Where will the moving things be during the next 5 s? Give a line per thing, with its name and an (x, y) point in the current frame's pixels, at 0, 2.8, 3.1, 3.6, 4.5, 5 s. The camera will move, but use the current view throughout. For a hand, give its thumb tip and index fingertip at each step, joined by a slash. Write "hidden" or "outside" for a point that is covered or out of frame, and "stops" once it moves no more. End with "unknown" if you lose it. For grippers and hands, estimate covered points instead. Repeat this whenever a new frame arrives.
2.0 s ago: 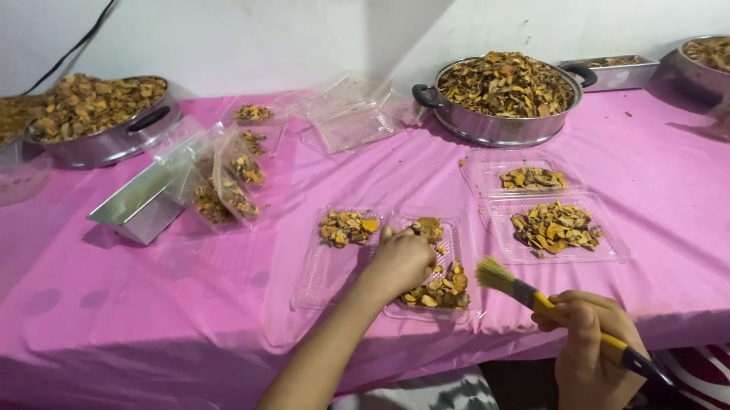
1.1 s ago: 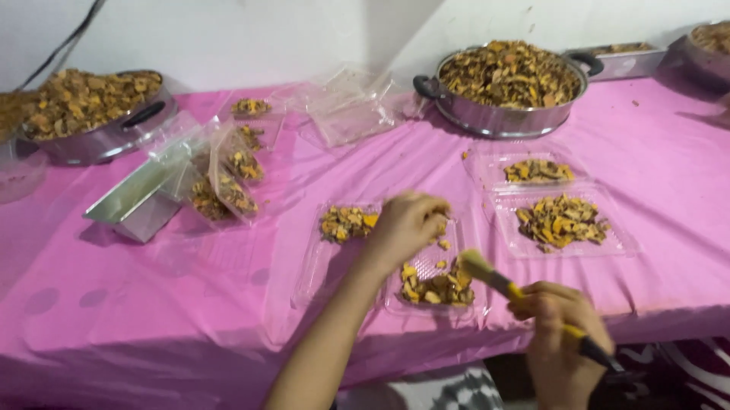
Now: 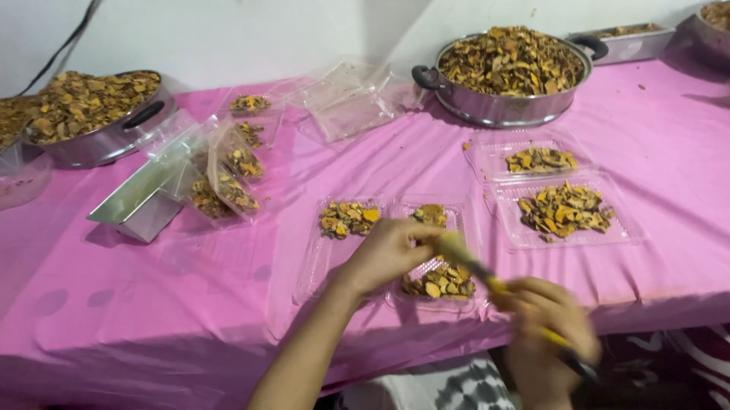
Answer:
yellow paintbrush with black handle tip: (516, 303) (519, 274) (519, 265) (510, 259) (507, 257) (510, 263)
large dried turmeric slice: hidden hidden (452, 251) hidden hidden (429, 256)
right hand: (511, 292)/(497, 299) (480, 276)/(480, 265) (474, 273)/(471, 263) (466, 269)/(462, 250) (466, 267)/(467, 266) (492, 244)/(485, 228)

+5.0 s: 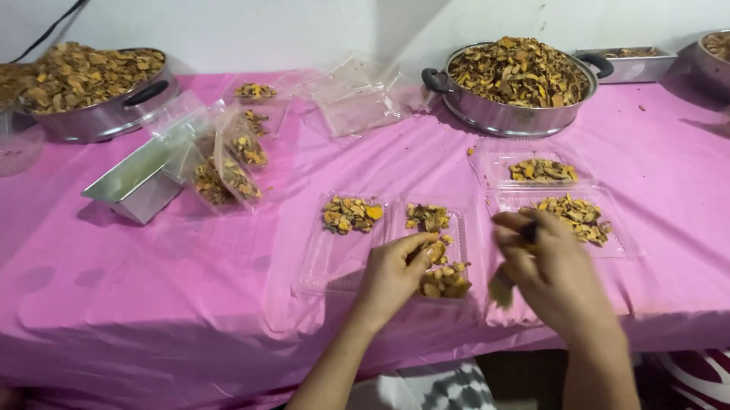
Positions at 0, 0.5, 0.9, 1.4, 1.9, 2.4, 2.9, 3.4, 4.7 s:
yellow paintbrush with black handle tip: (516, 260) (532, 290) (563, 297) (626, 315) (607, 315) (531, 315) (566, 315) (598, 342) (630, 343)
large dried turmeric slice: (435, 249) (429, 243) (456, 226) hidden hidden hidden hidden hidden hidden
dried turmeric slice: hidden hidden hidden hidden (434, 272) (445, 262) (444, 219) hidden hidden
left hand: (430, 257)/(437, 236) (420, 253)/(431, 228) (454, 215)/(465, 206) (447, 286)/(429, 275) (421, 290)/(428, 283) (442, 269)/(454, 257) (440, 229)/(445, 231) (415, 280)/(409, 261) (460, 276)/(446, 256)
right hand: (500, 240)/(492, 224) (511, 274)/(496, 289) (581, 283)/(550, 288) (667, 309)/(627, 317) (630, 304)/(594, 308) (539, 297)/(518, 307) (567, 293)/(546, 301) (614, 325)/(582, 327) (665, 326)/(627, 343)

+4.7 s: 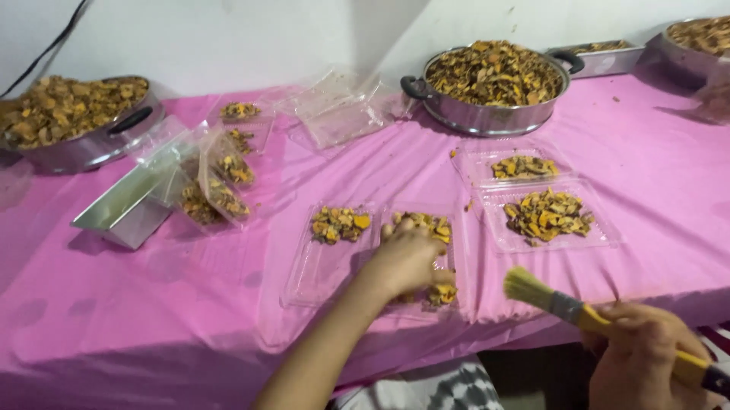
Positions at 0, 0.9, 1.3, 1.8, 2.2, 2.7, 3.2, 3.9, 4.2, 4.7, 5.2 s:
yellow paintbrush with black handle tip: (616, 330) (662, 337) (566, 277) (612, 306) (583, 294) (492, 299) (516, 306) (564, 303) (554, 303) (514, 307) (511, 307)
dried turmeric slice: hidden hidden hidden hidden (437, 263) (420, 248) (428, 245) hidden hidden hidden hidden
left hand: (451, 276)/(436, 258) (468, 198)/(469, 202) (477, 204)/(486, 198) (450, 295)/(443, 276) (429, 270)/(436, 271) (422, 260)/(434, 253) (423, 256)/(432, 252) (424, 279)/(415, 254) (400, 288)/(408, 282) (415, 263)/(422, 263) (437, 231)/(444, 228)
right hand: (647, 311)/(613, 330) (704, 323)/(670, 343) (583, 278)/(570, 276) (651, 310)/(618, 313) (596, 287)/(571, 288) (505, 302)/(486, 299) (508, 290)/(482, 300) (582, 297)/(562, 292) (571, 295)/(550, 293) (529, 313)/(509, 303) (509, 296)/(492, 298)

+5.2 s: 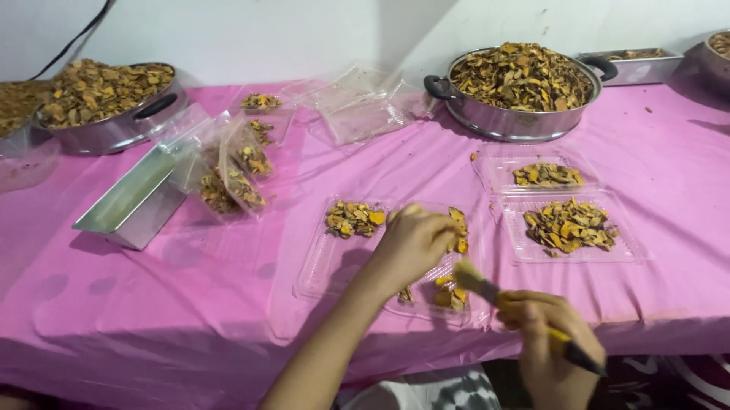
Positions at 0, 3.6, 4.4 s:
yellow paintbrush with black handle tip: (528, 318) (485, 270) (520, 270)
left hand: (454, 235)/(461, 232) (394, 212)/(393, 197) (430, 248)/(442, 233)
right hand: (527, 306)/(508, 306) (436, 269)/(438, 255) (522, 239)/(509, 239)

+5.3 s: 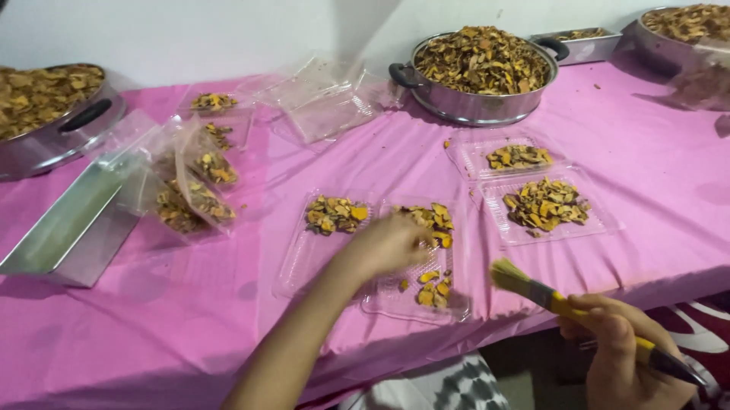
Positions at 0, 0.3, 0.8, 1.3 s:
yellow paintbrush with black handle tip: (587, 318) (575, 322) (495, 301) (534, 305)
dried turmeric slice: hidden (439, 286) (434, 245) (430, 231)
left hand: (429, 252)/(430, 248) (435, 300)/(433, 292) (431, 260)/(437, 251) (428, 235)/(431, 226)
right hand: (615, 308)/(585, 308) (605, 314)/(570, 310) (516, 301)/(496, 299) (537, 295)/(519, 294)

